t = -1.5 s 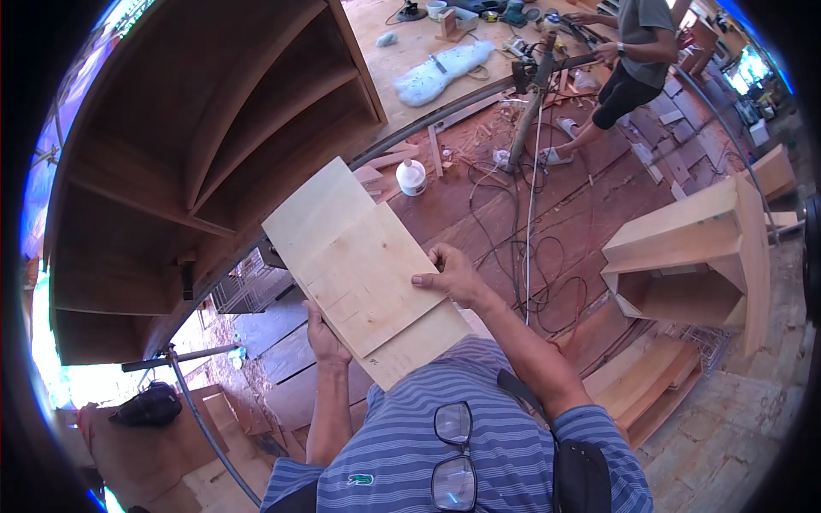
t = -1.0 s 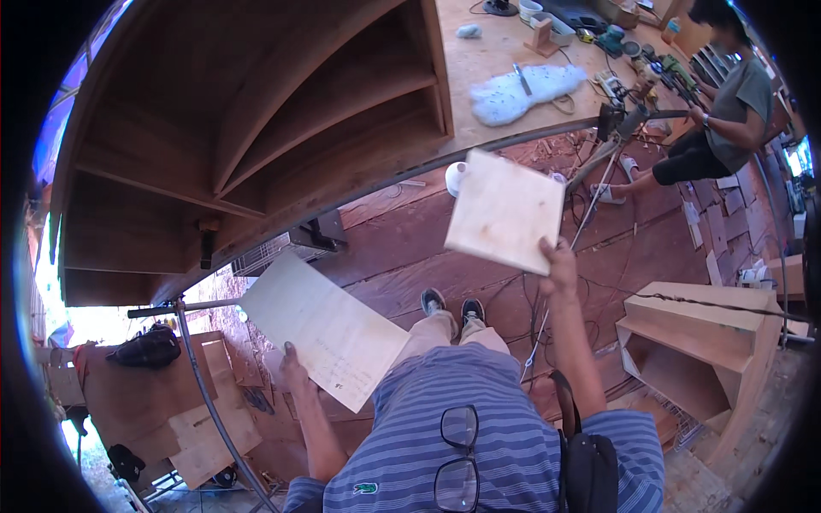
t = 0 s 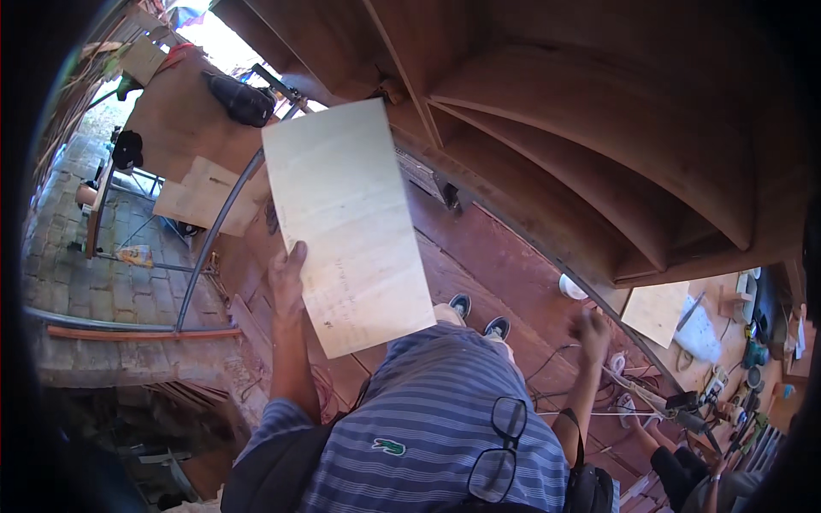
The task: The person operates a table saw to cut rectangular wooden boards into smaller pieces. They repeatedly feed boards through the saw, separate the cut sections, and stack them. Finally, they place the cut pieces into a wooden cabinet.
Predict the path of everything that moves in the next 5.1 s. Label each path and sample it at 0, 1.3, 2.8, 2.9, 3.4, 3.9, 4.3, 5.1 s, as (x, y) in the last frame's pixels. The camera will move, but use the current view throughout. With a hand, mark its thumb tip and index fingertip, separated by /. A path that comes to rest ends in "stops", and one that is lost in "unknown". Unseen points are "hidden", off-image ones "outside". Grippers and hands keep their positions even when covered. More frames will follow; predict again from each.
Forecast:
long pale plywood board: (349, 231) (349, 146) (361, 110) (371, 90) (402, 69) (409, 63) (399, 67) (394, 70)
long brown wooden shelf: (609, 128) (609, 128) (539, 15) (539, 16) (544, 39) (544, 49) (538, 46) (585, 46)
left hand: (301, 247)/(310, 240) (261, 233)/(274, 211) (331, 170)/(331, 162) (348, 152)/(349, 148) (396, 100)/(394, 96) (399, 87)/(396, 83) (392, 87)/(387, 81) (478, 36)/(516, 33)
right hand: (583, 309)/(579, 312) (589, 166)/(593, 163) (640, 58)/(641, 42) (637, 59)/(642, 45) (627, 79)/(640, 72) (614, 108)/(621, 99) (604, 104)/(616, 96) (603, 70)/(606, 64)

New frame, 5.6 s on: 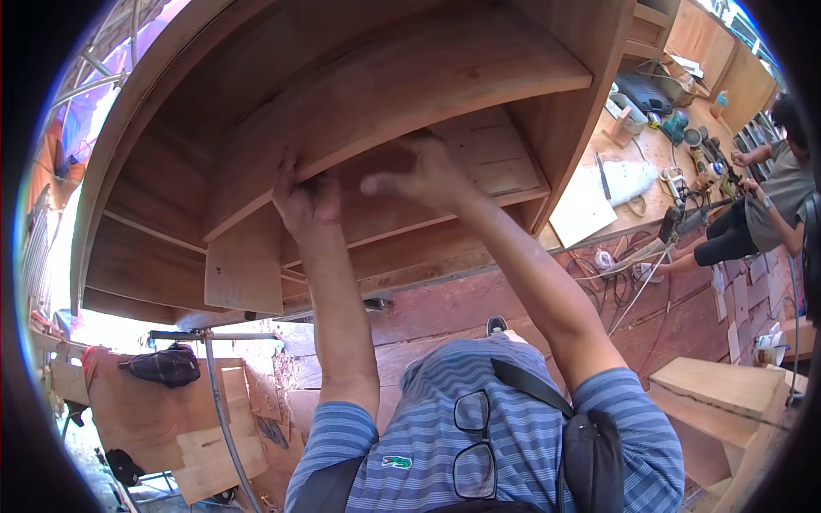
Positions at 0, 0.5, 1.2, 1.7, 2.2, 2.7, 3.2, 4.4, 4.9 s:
long brown wooden shelf: (378, 109) (369, 100) (391, 115) (395, 110) (388, 130) (393, 132) (383, 113) (393, 127) (393, 127)
tan plywood panel with dark marks: (488, 154) (488, 154) (490, 161) (540, 138) (544, 154) (546, 158) (553, 147) stops
left hand: (284, 158)/(288, 140) (271, 160)/(275, 145) (283, 162)/(286, 144) (289, 164)/(290, 145) (301, 171)/(299, 150) (311, 169)/(307, 153) (311, 181)/(320, 163) (263, 226)/(265, 223) (185, 293)/(173, 286)
right hand: (378, 172)/(389, 125) (428, 206)/(439, 155) (468, 211)/(454, 194) (547, 128)/(551, 120) (545, 160)/(567, 165) (549, 137)/(585, 137) (530, 128)/(569, 90) (505, 125)/(489, 70) (603, 106)/(617, 105)

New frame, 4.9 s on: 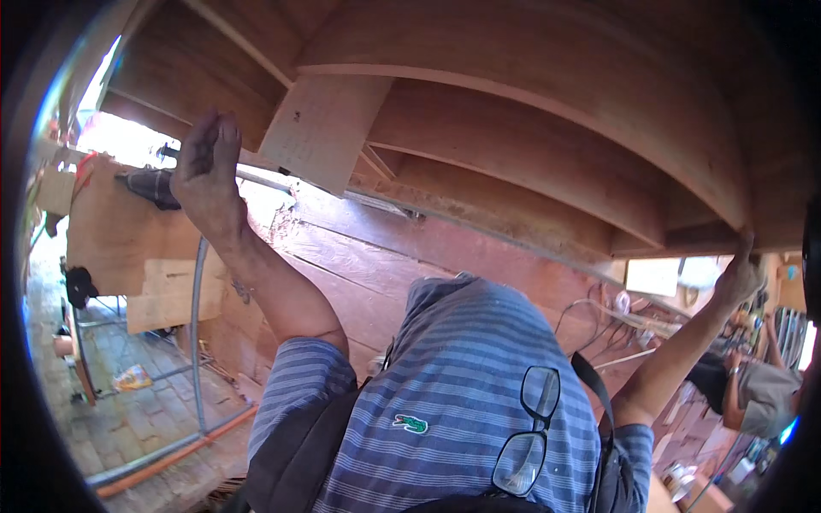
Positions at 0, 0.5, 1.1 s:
long pale plywood board: (323, 131) (324, 122) (347, 119)
left hand: (236, 127)/(221, 113) (328, 140)/(315, 136) (339, 163)/(328, 153)
right hand: (745, 231)/(749, 235) (746, 231)/(750, 230) (693, 237)/(701, 233)

